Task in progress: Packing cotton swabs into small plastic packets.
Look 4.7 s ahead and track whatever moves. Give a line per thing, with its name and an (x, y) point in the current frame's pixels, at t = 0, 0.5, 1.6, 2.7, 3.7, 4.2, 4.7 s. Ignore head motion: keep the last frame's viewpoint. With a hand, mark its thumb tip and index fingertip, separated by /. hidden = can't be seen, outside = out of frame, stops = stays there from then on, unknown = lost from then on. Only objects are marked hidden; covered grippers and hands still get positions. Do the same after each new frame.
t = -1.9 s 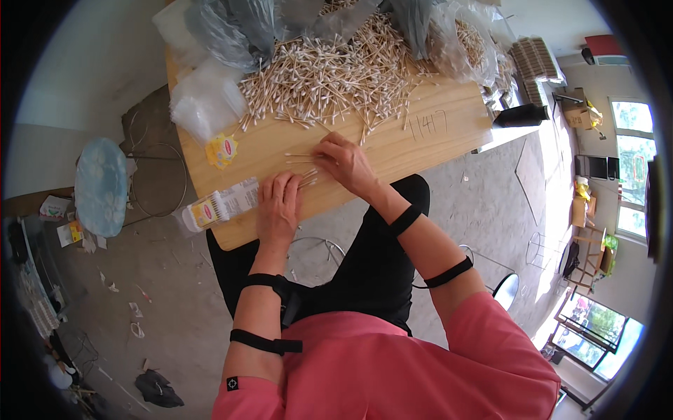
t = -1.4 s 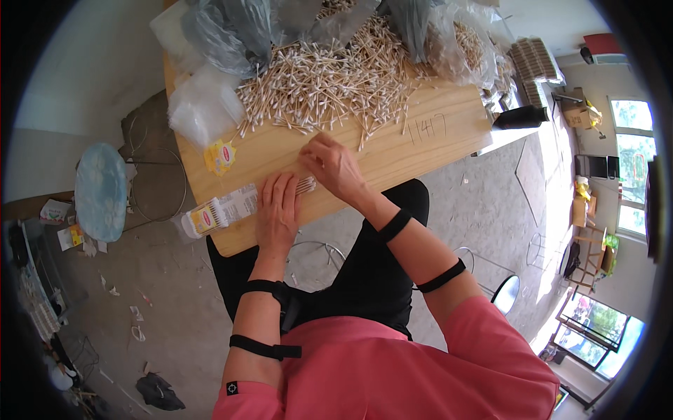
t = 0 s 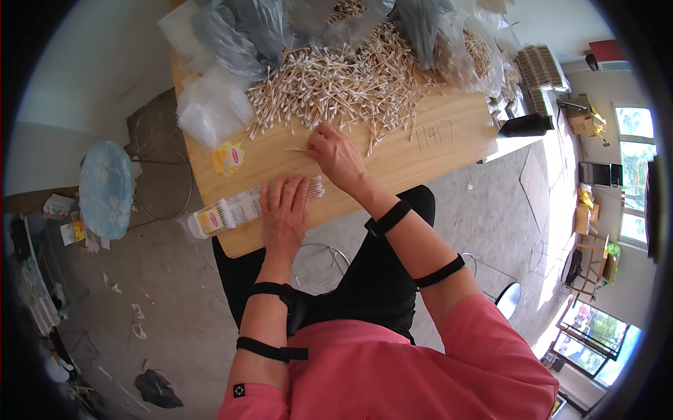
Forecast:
left hand: (304, 201)/(304, 179) (305, 200)/(304, 179) (303, 200)/(302, 178) (305, 199)/(303, 178) (304, 200)/(287, 170) (306, 205)/(293, 168) (308, 203)/(293, 167)
right hand: (309, 151)/(311, 145) (322, 150)/(326, 149) (319, 158)/(320, 155) (325, 166)/(327, 162) (312, 168)/(312, 166) (317, 172)/(317, 166) (314, 166)/(319, 163)

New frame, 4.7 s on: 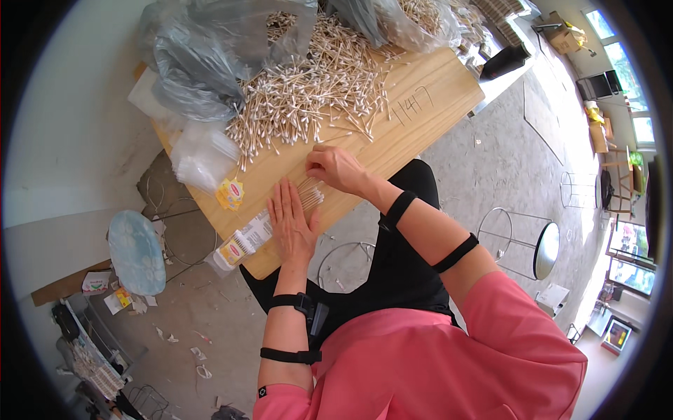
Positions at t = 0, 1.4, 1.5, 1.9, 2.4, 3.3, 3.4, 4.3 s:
right hand: (310, 174)/(314, 170) (333, 182)/(329, 172) (328, 190)/(326, 180) (316, 187)/(317, 181) (315, 182)/(317, 182) (319, 167)/(316, 161) (317, 173)/(312, 168) (322, 189)/(307, 165)

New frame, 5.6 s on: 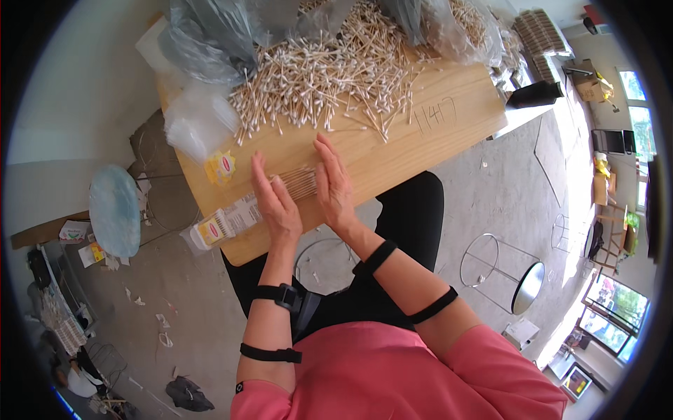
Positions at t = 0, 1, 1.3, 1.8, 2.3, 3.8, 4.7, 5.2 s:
bunch of cotton swabs: (299, 184) (298, 182) (300, 183) (277, 197) (258, 209) (265, 201) stops
left hand: (277, 177)/(255, 154) (277, 175)/(264, 152) (273, 185)/(260, 159) (256, 190)/(249, 167) (265, 253)/(239, 232) (302, 232)/(261, 195) (284, 252)/(267, 227) (278, 243)/(271, 218)
right hand: (320, 168)/(319, 142) (314, 157)/(306, 142) (330, 154)/(322, 138) (294, 173)/(282, 158) (293, 215)/(270, 190) (285, 211)/(269, 184) stops

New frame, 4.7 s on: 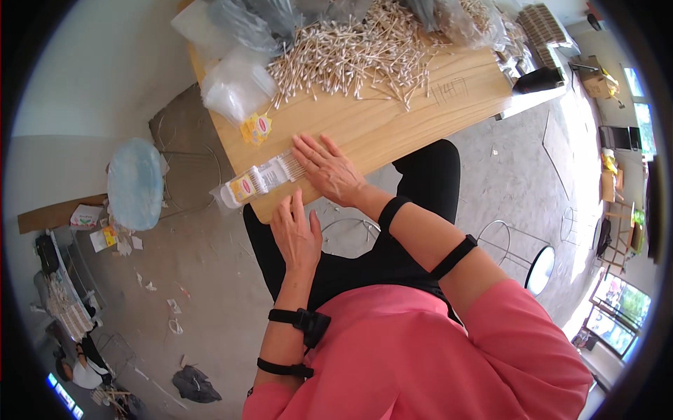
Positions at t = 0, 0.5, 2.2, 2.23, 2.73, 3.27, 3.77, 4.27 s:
bunch of cotton swabs: (293, 163) (294, 166) (292, 166) (292, 166) (291, 166) (288, 165) (295, 166) (274, 175)
left hand: (312, 214)/(297, 187) (305, 205)/(301, 180) (303, 198)/(295, 173) (303, 198)/(296, 173) (303, 197)/(294, 170) (301, 191)/(290, 163) (278, 208)/(242, 177) (280, 206)/(245, 175)

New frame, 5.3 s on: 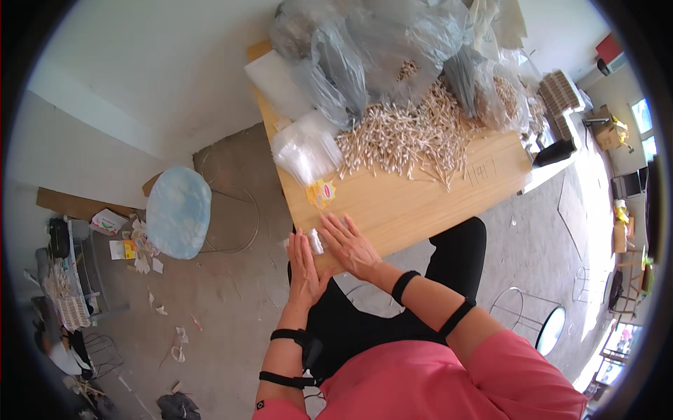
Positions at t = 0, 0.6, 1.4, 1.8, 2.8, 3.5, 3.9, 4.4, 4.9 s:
left hand: (330, 265)/(303, 234) (341, 272)/(307, 231) (339, 268)/(310, 229) (334, 269)/(309, 230) (330, 264)/(310, 231) (323, 300)/(322, 292) (314, 293)/(308, 282) (275, 243)/(288, 240) (285, 239)/(292, 243)
right hand: (332, 249)/(321, 225) (332, 246)/(321, 221) (342, 250)/(339, 221) (340, 244)/(334, 227) (336, 228)/(339, 221) outside outside (335, 220)/(324, 212) (326, 220)/(316, 213)

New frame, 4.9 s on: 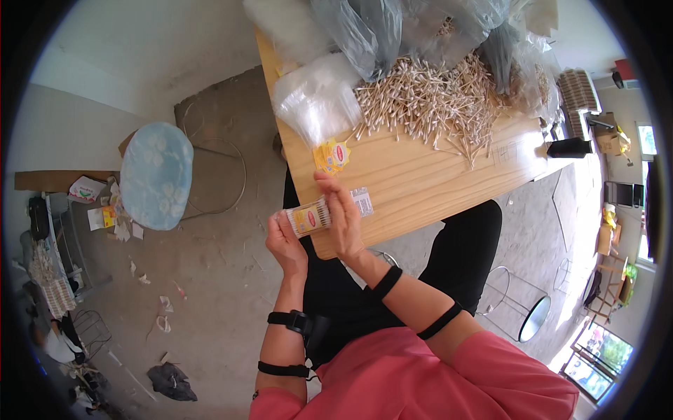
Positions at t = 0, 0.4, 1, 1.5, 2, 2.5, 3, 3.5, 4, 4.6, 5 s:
clear swab packet with yellow label: (304, 218) (300, 222) (293, 226) (286, 227) (286, 230) (291, 228) (294, 229) (295, 229) (292, 232) stops
bunch of cotton swabs: (323, 214) (320, 214) (316, 215) (311, 217) (300, 222) hidden hidden hidden hidden hidden hidden
left hand: (281, 212)/(289, 216) (269, 221)/(277, 214) (282, 223)/(287, 213) (303, 217)/(305, 211) (292, 218)/(294, 211) (287, 218)/(292, 209) (285, 216)/(296, 210) stops
right hand: (333, 193)/(321, 183) (333, 192)/(318, 182) (328, 198)/(315, 189) (327, 201)/(314, 190) (322, 202)/(310, 186) (337, 214)/(338, 189) (316, 225)/(311, 208) (304, 218)/(312, 204) (315, 211)/(320, 199) (314, 225)/(307, 198) (316, 237)/(309, 214)

